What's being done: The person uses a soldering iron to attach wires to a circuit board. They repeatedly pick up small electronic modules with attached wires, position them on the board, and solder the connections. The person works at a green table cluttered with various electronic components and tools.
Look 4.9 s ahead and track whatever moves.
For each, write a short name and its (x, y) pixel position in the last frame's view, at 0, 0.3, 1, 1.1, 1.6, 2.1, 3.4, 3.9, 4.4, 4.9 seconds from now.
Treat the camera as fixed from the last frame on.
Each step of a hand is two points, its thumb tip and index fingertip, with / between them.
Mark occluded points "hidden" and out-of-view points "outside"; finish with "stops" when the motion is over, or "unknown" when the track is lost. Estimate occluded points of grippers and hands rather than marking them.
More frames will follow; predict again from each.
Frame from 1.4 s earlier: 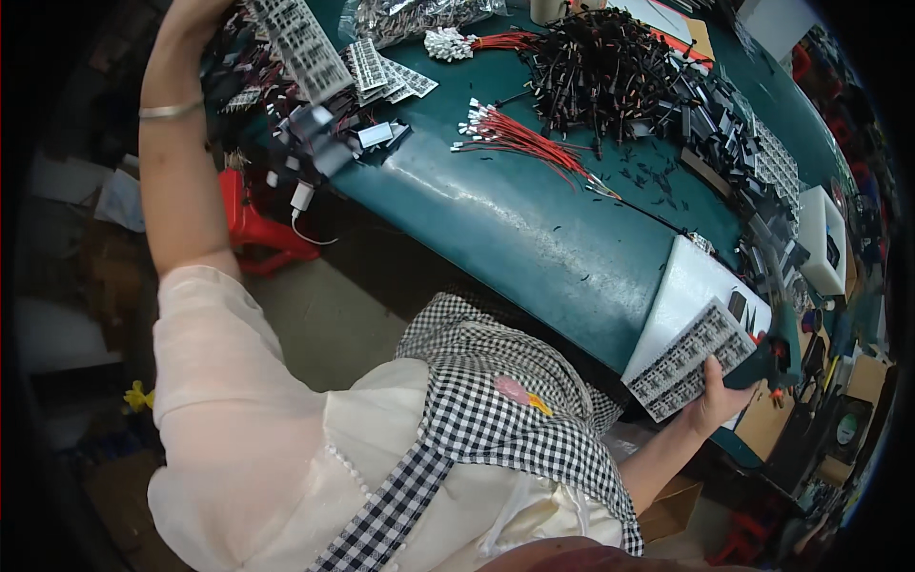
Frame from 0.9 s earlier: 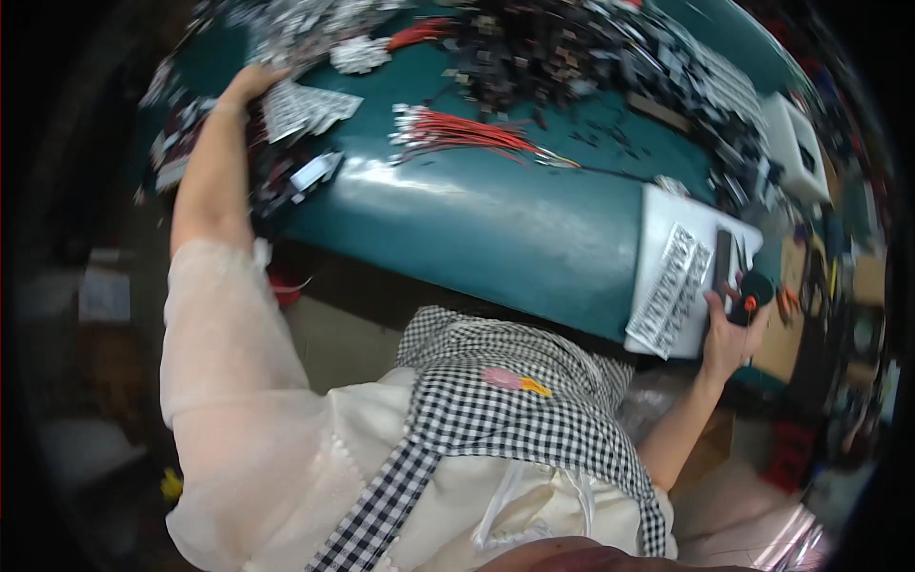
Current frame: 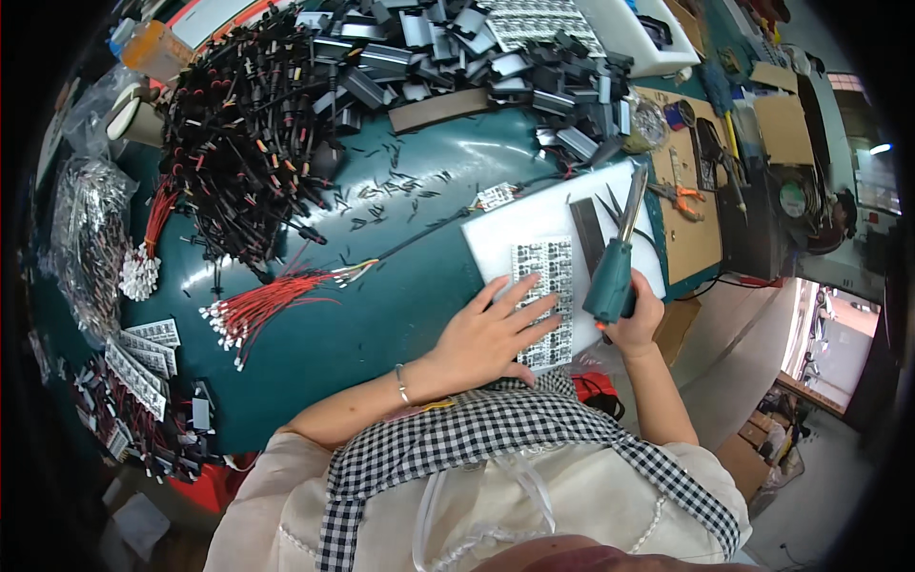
green soldering gun: (612, 279) (628, 287) (592, 258) (569, 255) (587, 268) (675, 296) (653, 288) (648, 288) (659, 284) (643, 290)
white circuit board panel: (542, 300) (549, 301) (521, 285) (519, 284) (517, 291) stops
dark flat metal bar: (588, 237) (588, 237) (555, 261) (537, 254) (540, 296) (552, 283) stops
black cable with colored wire ends: hidden hidden hidden hidden hidden hidden (554, 365) (555, 366) (551, 347) (555, 365)
left hand: (529, 387)/(559, 322) (543, 388)/(562, 316) (545, 362)/(541, 301) (545, 366)/(534, 308) (533, 369)/(522, 313) (277, 190)/(244, 202) (549, 390)/(538, 370) (555, 389)/(544, 373) (549, 361)/(553, 360) (551, 370)/(564, 364)
right hand: (599, 298)/(627, 267) (616, 300)/(641, 272) (565, 299)/(611, 255) (558, 295)/(595, 253) (566, 303)/(602, 258) (606, 348)/(647, 298) (578, 351)/(590, 319) (577, 354)/(586, 330) (587, 343)/(612, 271) (575, 357)/(587, 323)

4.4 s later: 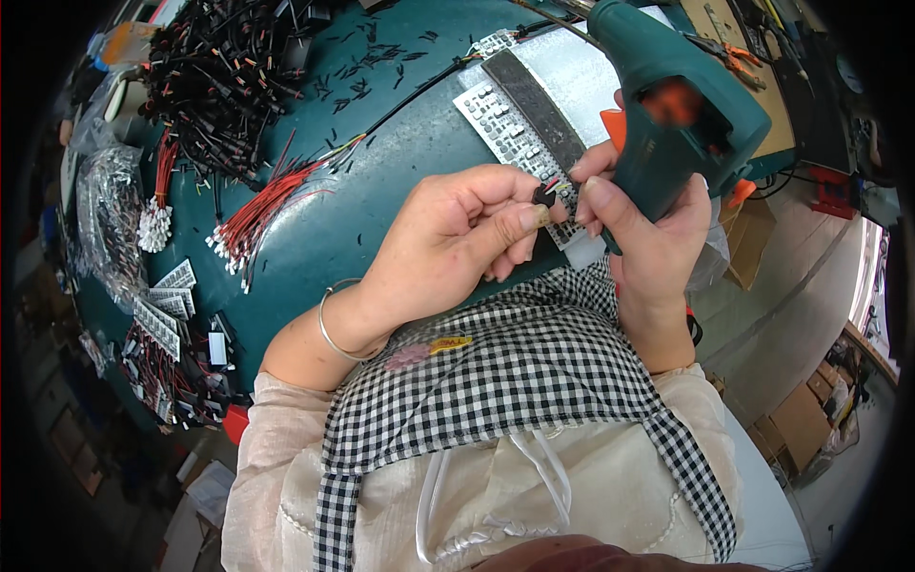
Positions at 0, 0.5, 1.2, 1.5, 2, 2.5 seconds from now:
green soldering gun: (669, 107) (647, 111) (679, 138) (666, 135) (668, 130) (673, 148)
black cable with colored wire ends: (545, 193) (551, 213) (532, 194) (545, 202) (554, 201) (543, 197)
left hand: (542, 209)/(556, 215) (541, 215)/(566, 216) (531, 206)/(518, 180) (541, 212)/(533, 195) (524, 211)/(534, 194) (542, 208)/(536, 180)
right hand: (588, 182)/(609, 101) (575, 202)/(584, 158) (573, 210)/(596, 183) (563, 211)/(576, 197) (567, 211)/(606, 133) (567, 201)/(581, 191)

